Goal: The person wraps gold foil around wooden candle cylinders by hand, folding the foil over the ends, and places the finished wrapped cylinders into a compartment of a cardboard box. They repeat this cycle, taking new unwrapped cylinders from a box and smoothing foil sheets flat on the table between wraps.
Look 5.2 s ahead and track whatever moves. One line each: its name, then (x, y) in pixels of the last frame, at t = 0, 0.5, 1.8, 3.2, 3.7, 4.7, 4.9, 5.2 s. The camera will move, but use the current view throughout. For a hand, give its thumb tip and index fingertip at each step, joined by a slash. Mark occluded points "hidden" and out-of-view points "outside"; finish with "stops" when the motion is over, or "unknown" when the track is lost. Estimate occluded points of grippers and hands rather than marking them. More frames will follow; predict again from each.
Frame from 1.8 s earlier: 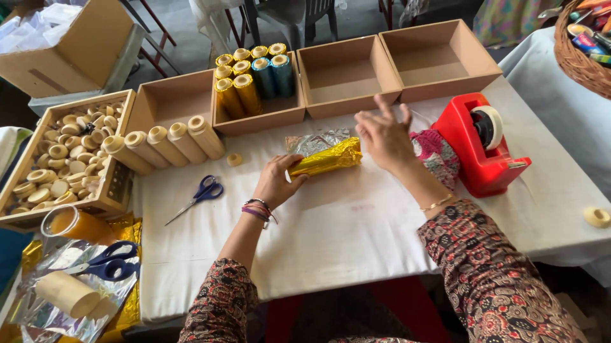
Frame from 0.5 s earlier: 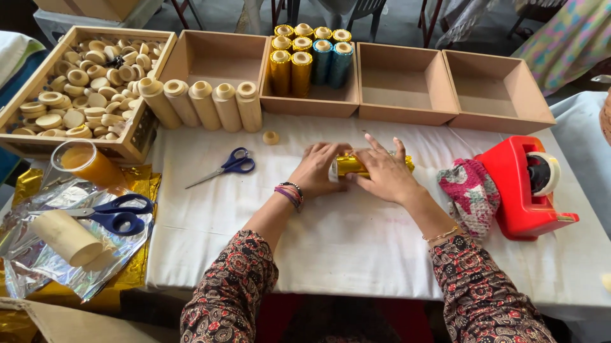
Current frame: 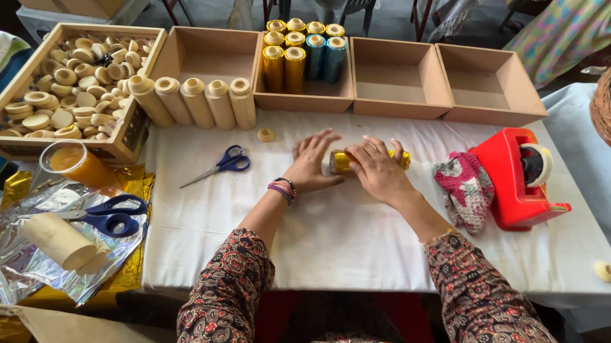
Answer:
gold foil-wrapped wooden cylinder: (368, 162) (365, 161) (370, 127) (362, 138) (368, 131) (372, 133) (370, 131) (369, 136)
left hand: (341, 181)/(338, 140) (340, 172)/(339, 149) (350, 167)/(353, 157) (350, 181)/(345, 146) (357, 177)/(357, 159) (360, 179)/(357, 164) (359, 177)/(357, 165) (347, 191)/(345, 154)
right hand: (352, 164)/(348, 151) (348, 153)/(345, 147) (358, 159)/(355, 145) (349, 168)/(347, 153) (365, 165)/(359, 143) (387, 157)/(369, 137) (355, 173)/(355, 161) (350, 171)/(352, 158)

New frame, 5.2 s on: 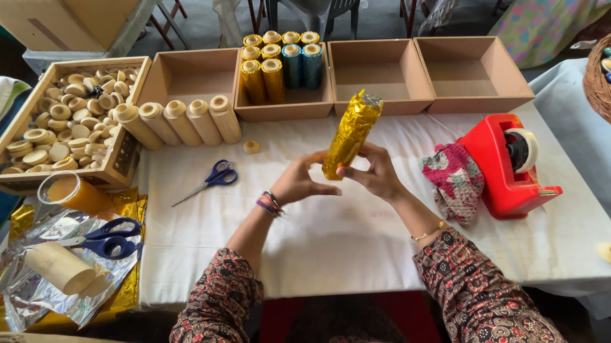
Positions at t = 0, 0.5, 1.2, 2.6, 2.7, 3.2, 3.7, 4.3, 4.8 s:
gold foil-wrapped wooden cylinder: (351, 135) (329, 153) (330, 153) (333, 165) (336, 160) (339, 160) (338, 161) (333, 161) (341, 165)
small round wooden cap: (251, 146) (251, 146) (251, 146) (251, 146) (251, 146) (251, 146) (251, 146) (264, 144) (346, 148)
left hand: (337, 193)/(334, 156) (313, 183)/(313, 144) (329, 159)/(327, 151) (332, 153)/(336, 148) (333, 156)/(333, 148) (343, 166)/(338, 150) (339, 161)/(337, 158) (266, 149)/(264, 140) (340, 152)/(343, 140)
right hand: (337, 172)/(338, 159) (326, 182)/(325, 163) (330, 180)/(326, 161) (330, 180)/(329, 163) stops

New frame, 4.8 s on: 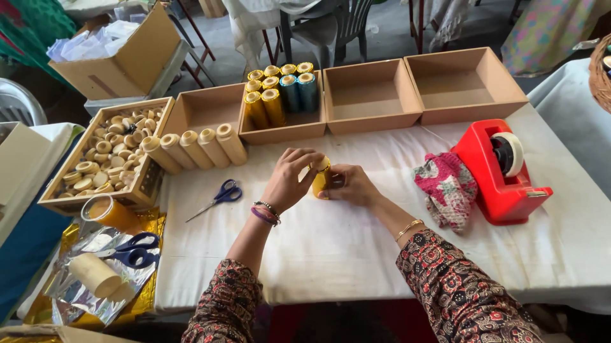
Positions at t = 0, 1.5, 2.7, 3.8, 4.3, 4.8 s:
gold foil-wrapped wooden cylinder: (321, 179) (310, 107) (294, 98) (285, 101) stops
small round wooden cap: (322, 163) (315, 89) (294, 84) (283, 87) stops
wooden candle cylinder: (232, 146) (232, 146) (232, 146) (227, 140) (310, 165) (325, 165)
small round wooden cap: (224, 130) (224, 130) (224, 130) hidden (286, 151) (283, 178)
left hand: (318, 167)/(321, 156) (307, 173)/(289, 146) (314, 182)/(307, 156) (249, 132)/(225, 112) (296, 150)/(290, 144) (271, 178)/(256, 160)
right hand: (322, 195)/(321, 178) (297, 126)/(310, 114) (290, 118)/(307, 106) (321, 187)/(319, 168) (314, 189)/(319, 149) (322, 186)/(325, 153)

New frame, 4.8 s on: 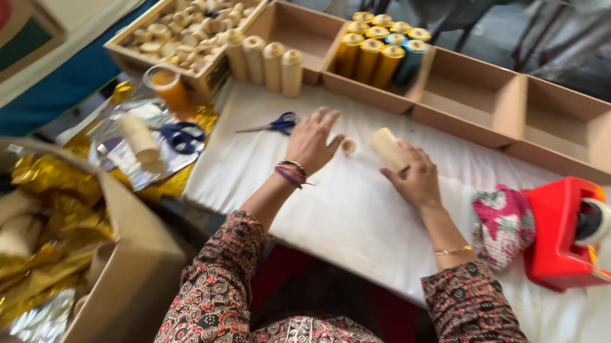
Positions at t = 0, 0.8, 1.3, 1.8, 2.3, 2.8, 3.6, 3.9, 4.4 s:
wooden candle cylinder: (390, 151) (400, 136) (403, 139) (420, 145) (438, 143) (438, 143) (438, 143) (438, 143) (433, 140)
gold and silver foil sheet: hidden outside outside (343, 147) (378, 169) (384, 167) (375, 174) (376, 178) (380, 183)
left hand: (342, 138)/(335, 114) outside outside (327, 156)/(348, 142) (378, 191)/(384, 176) (382, 206)/(389, 176) (379, 199)/(380, 156) (374, 198)/(373, 148) (356, 210)/(375, 171)
right hand: (380, 168)/(400, 139) (397, 156)/(409, 142) (403, 160)/(414, 148) (418, 158)/(432, 142) (396, 169)/(419, 137) (392, 170)/(396, 144) (404, 153)/(403, 137) (381, 176)/(391, 150) (425, 158)/(449, 135)

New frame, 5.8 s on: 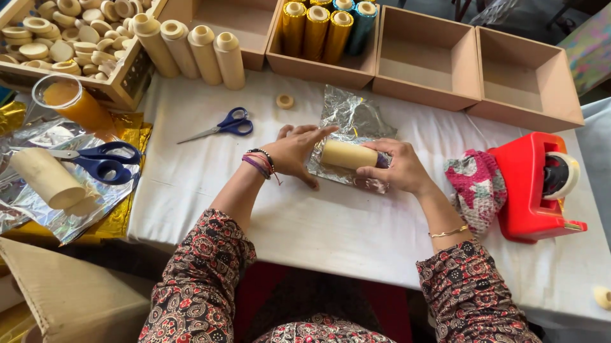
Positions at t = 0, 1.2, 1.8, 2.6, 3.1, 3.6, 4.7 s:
wooden candle cylinder: (349, 156) (382, 118) (396, 115) (373, 128) (359, 141) (346, 160) (337, 156)
gold and silver foil sheet: (351, 136) (353, 135) (342, 134) (325, 137) (361, 180) (346, 139) (345, 135)
left hand: (314, 192)/(336, 126) (328, 174)/(337, 128) (349, 171)/(330, 163) (337, 163)/(340, 161) (345, 194)/(350, 182) (320, 133)/(326, 116) (331, 161)/(335, 146)
right hand: (359, 174)/(361, 148) (404, 127)/(392, 131) (416, 130)/(407, 120) (393, 147)/(388, 131) (379, 163)/(373, 141) (359, 175)/(358, 151) (356, 190)/(356, 184)

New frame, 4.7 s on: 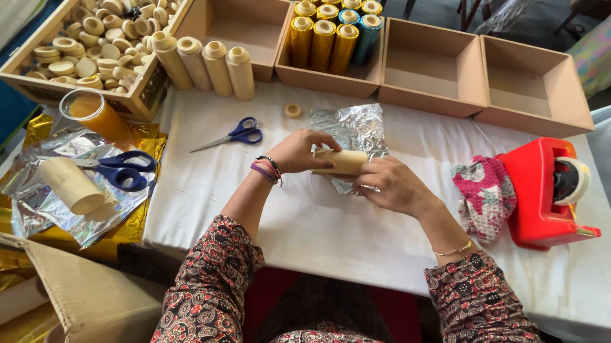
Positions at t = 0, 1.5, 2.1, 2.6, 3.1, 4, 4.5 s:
wooden candle cylinder: (341, 162) (357, 156) (345, 152) (339, 144) (339, 136) (330, 128) (332, 134)
gold and silver foil sheet: (347, 141) (354, 137) (351, 136) (345, 134) (339, 135) (330, 128) (332, 134)
left hand: (333, 167)/(338, 152) (340, 160)/(338, 147) (335, 146)/(333, 140) (320, 123)/(318, 117) (334, 152)/(335, 129) (328, 141)/(325, 111) (331, 146)/(327, 126)
right hand: (358, 195)/(359, 190) (380, 156)/(397, 119) (348, 168)/(344, 145) (348, 157)/(344, 134) (344, 140)/(338, 119) (342, 143)/(335, 116) (337, 148)/(334, 121)

